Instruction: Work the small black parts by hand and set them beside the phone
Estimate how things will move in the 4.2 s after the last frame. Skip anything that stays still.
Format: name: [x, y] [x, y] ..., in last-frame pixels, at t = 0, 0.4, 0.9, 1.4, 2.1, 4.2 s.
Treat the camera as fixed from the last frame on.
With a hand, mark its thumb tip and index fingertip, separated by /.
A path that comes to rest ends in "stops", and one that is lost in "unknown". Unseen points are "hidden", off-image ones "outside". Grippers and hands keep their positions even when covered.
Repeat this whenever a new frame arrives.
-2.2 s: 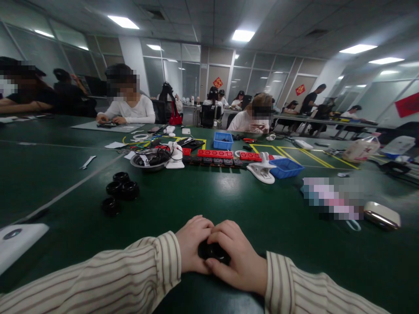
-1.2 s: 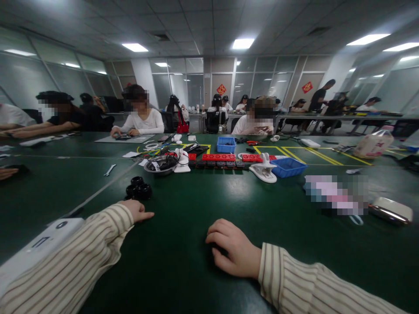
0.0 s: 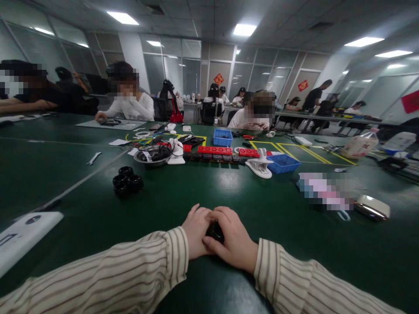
round black plastic cap: [215, 231] [203, 231] [208, 234] [207, 238] [213, 234] [213, 236]
left hand: [219, 250]/[219, 224] [209, 256]/[218, 228] [212, 249]/[216, 230] [210, 256]/[218, 227] unknown
right hand: [206, 238]/[208, 222] [217, 256]/[201, 244] [207, 245]/[208, 230] [208, 254]/[202, 234] [208, 243]/[204, 222] [206, 249]/[202, 226]

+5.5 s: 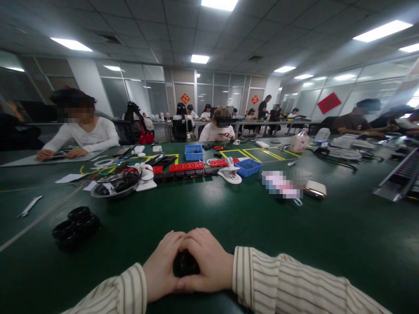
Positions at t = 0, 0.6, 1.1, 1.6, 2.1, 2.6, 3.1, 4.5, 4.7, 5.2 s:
round black plastic cap: [184, 262] [180, 263] [176, 265] [179, 268] [183, 264] [182, 268] [174, 271] [184, 272] [184, 267] [175, 274]
round black plastic fitting: [191, 268] hidden hidden hidden [190, 268] [189, 274] hidden [191, 277] [191, 271] [190, 272]
left hand: [193, 286]/[195, 245] [187, 284]/[199, 246] [186, 281]/[191, 259] [189, 288]/[196, 251] [187, 288]/[191, 259] [193, 295]/[197, 249] [188, 297]/[193, 265] [190, 302]/[199, 247] [190, 293]/[194, 259] [186, 297]/[196, 263]
right hand: [174, 291]/[181, 253] [179, 296]/[172, 281] [183, 280]/[177, 272] [179, 294]/[170, 268] [177, 276]/[178, 261] [173, 297]/[172, 260] [185, 297]/[178, 292] [177, 294]/[173, 262] [176, 283]/[179, 263] [187, 306]/[174, 302]

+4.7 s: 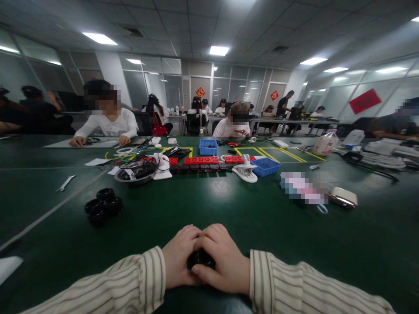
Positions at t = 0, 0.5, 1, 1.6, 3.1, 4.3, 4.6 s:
round black plastic cap: [200, 257] [191, 262] [198, 257] [194, 274] [195, 267] [198, 254] [188, 262]
round black plastic fitting: [207, 263] [206, 263] [205, 263] hidden [204, 273] hidden hidden
left hand: [205, 283]/[209, 251] [200, 286]/[211, 255] [204, 277]/[208, 250] [202, 291]/[212, 251] [201, 294]/[214, 249] [203, 273]/[208, 244] [195, 290]/[209, 256]
right hand: [195, 271]/[196, 253] [204, 295]/[191, 288] [194, 268]/[198, 254] [187, 304]/[183, 270] [195, 287]/[193, 265] [195, 264]/[199, 246] [201, 291]/[189, 282]

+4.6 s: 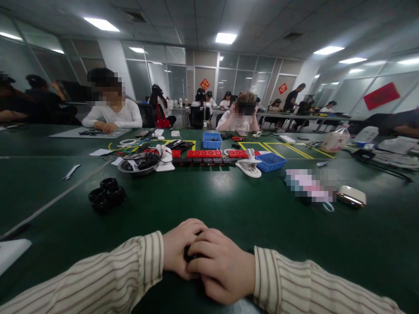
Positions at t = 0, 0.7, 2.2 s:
round black plastic cap: [189, 253] [194, 257] [201, 252]
left hand: [195, 280]/[210, 248] [199, 278]/[203, 255] [206, 290]/[206, 241]
right hand: [201, 282]/[190, 273] [201, 271]/[193, 261] [198, 266]/[196, 242]

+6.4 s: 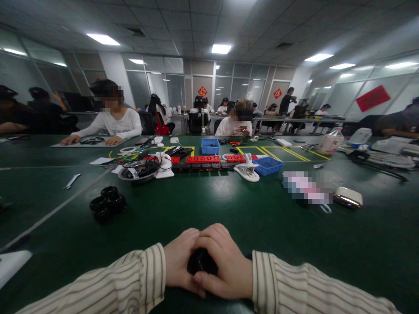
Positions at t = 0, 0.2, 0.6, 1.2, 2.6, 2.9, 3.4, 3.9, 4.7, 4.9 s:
round black plastic cap: [200, 261] [200, 261] [192, 256] [199, 263] [191, 265] [202, 266] [190, 262] [200, 266] [196, 269] [202, 264]
round black plastic fitting: [208, 267] [208, 266] [207, 267] [207, 267] hidden [209, 273] [209, 272] [209, 272] [210, 277] [210, 270]
left hand: [207, 300]/[216, 250] [206, 291]/[211, 248] [201, 283]/[204, 257] [203, 286]/[209, 255] [201, 296]/[215, 253] [206, 305]/[216, 247] [201, 297]/[205, 264] [206, 296]/[211, 254] [210, 304]/[219, 259] [210, 300]/[216, 248]
right hand: [197, 280]/[193, 251] [194, 274]/[197, 255] [202, 299]/[195, 292] [194, 272]/[200, 258] [207, 296]/[193, 290] [197, 288]/[197, 255] [204, 292]/[192, 285] [192, 282]/[197, 259] [202, 294]/[190, 266] [201, 290]/[195, 253]

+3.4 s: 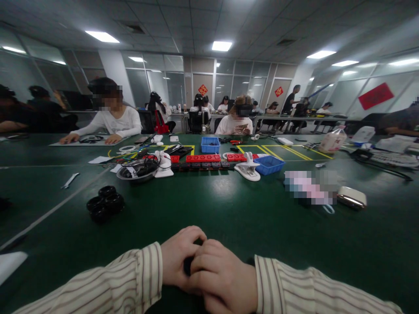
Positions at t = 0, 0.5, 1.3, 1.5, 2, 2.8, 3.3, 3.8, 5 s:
round black plastic cap: [189, 264] [199, 268] [194, 273] [200, 267] [192, 237] [191, 229] [193, 231] [194, 234] [222, 208]
round black plastic fitting: [207, 275] [207, 274] [208, 281] [209, 274] [208, 249] [291, 214] [316, 215] hidden [312, 217]
left hand: [200, 300]/[204, 266] [205, 298]/[210, 256] [209, 309]/[218, 260] [208, 304]/[215, 249] [204, 250]/[199, 232] [195, 237]/[198, 222] [199, 240]/[199, 224] [200, 243]/[200, 227] [187, 223]/[190, 208]
right hand: [202, 296]/[190, 289] [190, 285]/[195, 261] [199, 300]/[188, 269] [199, 296]/[193, 255] [203, 279]/[195, 229] [281, 214]/[286, 210] [303, 214]/[315, 209] [290, 212]/[293, 202] [218, 213]/[217, 201]

